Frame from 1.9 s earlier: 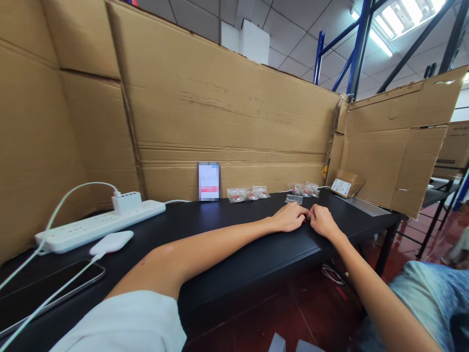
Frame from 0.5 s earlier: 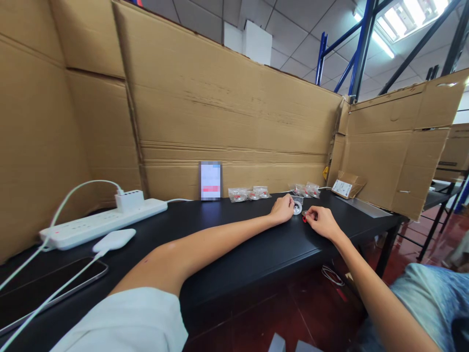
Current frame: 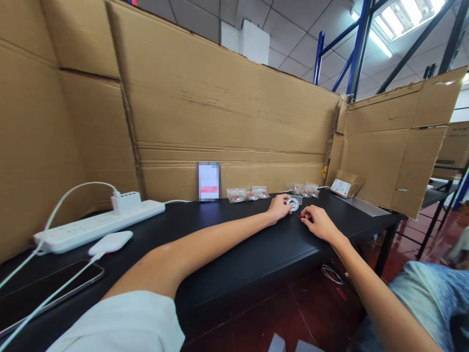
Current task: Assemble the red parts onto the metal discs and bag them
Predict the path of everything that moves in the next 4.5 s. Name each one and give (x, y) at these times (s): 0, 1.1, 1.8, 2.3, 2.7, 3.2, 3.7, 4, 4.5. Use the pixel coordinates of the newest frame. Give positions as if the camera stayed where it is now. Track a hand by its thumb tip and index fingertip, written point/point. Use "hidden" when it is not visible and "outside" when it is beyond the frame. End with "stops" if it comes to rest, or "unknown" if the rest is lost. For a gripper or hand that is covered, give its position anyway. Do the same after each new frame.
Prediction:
silver metal disc: (293, 204) (299, 206) (301, 209) stops
left hand: (292, 207)/(294, 203) (300, 205)/(301, 205) (309, 207)/(306, 211) (304, 202)/(306, 210) (306, 211)/(308, 210) (307, 213)/(307, 211) (308, 211)/(306, 209) (308, 212)/(305, 210) (306, 212)/(301, 208)
right hand: (304, 219)/(302, 219) (306, 211)/(303, 213) (309, 210)/(305, 212) (308, 211)/(307, 214) (308, 212)/(307, 215) (307, 214)/(303, 214) (308, 214)/(304, 215) (308, 213)/(304, 215) (301, 215)/(303, 205)

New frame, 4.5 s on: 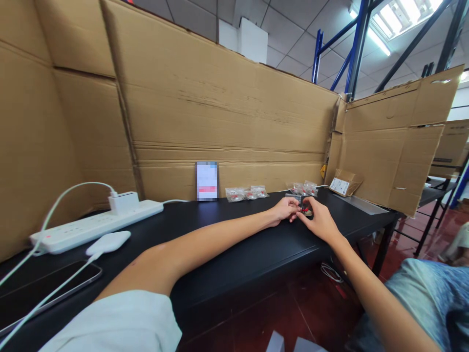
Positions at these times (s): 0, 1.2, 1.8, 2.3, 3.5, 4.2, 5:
left hand: (304, 211)/(300, 207) (296, 205)/(295, 206) (293, 208)/(291, 210) (305, 215)/(300, 212) (307, 202)/(307, 208) (308, 204)/(309, 205) (308, 209)/(312, 206)
right hand: (300, 213)/(302, 204) (306, 212)/(307, 211) (309, 212)/(307, 214) (311, 207)/(307, 204) (306, 209)/(301, 210) (308, 210)/(304, 210) (310, 210)/(307, 212)

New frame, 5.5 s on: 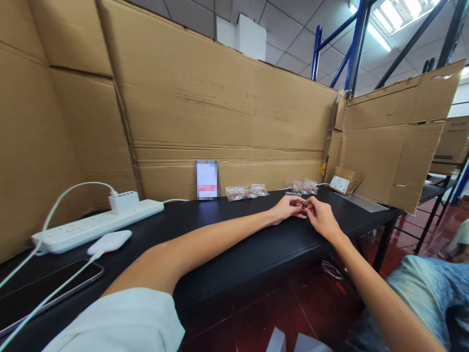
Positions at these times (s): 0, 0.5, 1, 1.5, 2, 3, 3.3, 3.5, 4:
silver metal disc: hidden hidden hidden (295, 209) (297, 208) (302, 203) (302, 203) (302, 205) (306, 209)
small red part: (306, 206) (305, 207) (304, 211) (320, 205) hidden hidden hidden hidden (310, 208)
left hand: (310, 210)/(309, 206) (307, 209)/(303, 206) (305, 207)/(302, 205) (294, 210)/(291, 208) (298, 206)/(299, 203) (303, 202)/(304, 199) (303, 201)/(305, 198) (303, 200)/(305, 199) (308, 205)/(310, 202)
right hand: (307, 210)/(304, 207) (299, 213)/(299, 202) (299, 216)/(301, 211) (311, 205)/(311, 205) (313, 200)/(310, 203) (305, 208)/(302, 200) (305, 210)/(301, 201) (306, 205)/(307, 194) (310, 206)/(311, 207)

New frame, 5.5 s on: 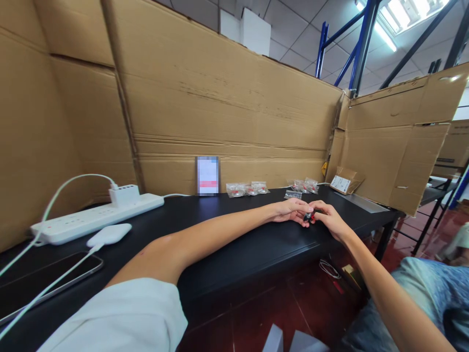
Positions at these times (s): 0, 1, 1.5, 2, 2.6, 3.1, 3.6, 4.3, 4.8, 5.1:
silver metal disc: (307, 217) (307, 216) (308, 210) (311, 208) (311, 209) (323, 205) (323, 204) (319, 208) (315, 208) (314, 209)
small red part: (312, 215) (313, 215) (312, 209) (316, 208) (314, 209) (326, 204) (326, 205) (322, 207) (319, 207) (317, 205)
clear zip bag: (293, 195) (293, 195) (293, 195) (293, 195) (306, 202) (310, 206) (311, 213) stops
left hand: (313, 211)/(314, 214) (313, 210)/(311, 214) (313, 202)/(314, 213) (285, 193)/(285, 194) (308, 198)/(305, 198) (316, 203)/(315, 205) (317, 209)/(317, 208) (316, 209)/(318, 205) (319, 209)/(318, 205) (320, 203)/(315, 201)
right hand: (313, 216)/(307, 215) (312, 216)/(311, 217) (316, 211)/(313, 210) (315, 207)/(317, 208) (314, 208)/(314, 208) (327, 204)/(327, 205) (326, 203)/(327, 205) (320, 207)/(322, 207) (318, 208)/(319, 207) (322, 202)/(320, 202)

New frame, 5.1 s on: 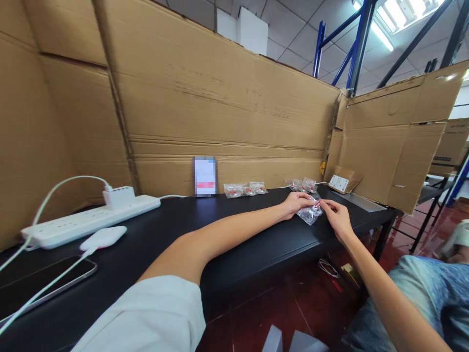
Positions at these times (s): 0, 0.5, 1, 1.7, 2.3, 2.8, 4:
silver metal disc: (313, 209) (311, 211) (313, 214) (319, 215) (318, 220) (316, 217) hidden
small red part: (316, 204) (311, 209) (315, 214) (321, 215) (320, 218) (318, 215) hidden
clear zip bag: (309, 213) (311, 210) (312, 214) (318, 214) (317, 219) (316, 215) (247, 186)
left hand: (319, 203)/(314, 200) (317, 201)/(314, 199) (314, 200)/(309, 200) (313, 200)/(313, 202) (321, 207)/(317, 210) (313, 205)/(312, 207) (245, 182)/(242, 181)

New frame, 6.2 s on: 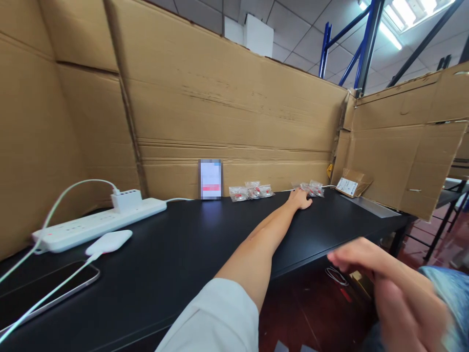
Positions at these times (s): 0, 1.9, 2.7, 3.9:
clear zip bag with discs and red parts: (305, 189) (295, 202) (302, 209) (307, 213)
left hand: (313, 200)/(310, 195) (290, 202)/(291, 198) (303, 203)/(305, 200) (304, 207)/(302, 203)
right hand: (359, 263)/(337, 250) (348, 218)/(336, 209) (314, 206)/(311, 208) (309, 215)/(309, 214)

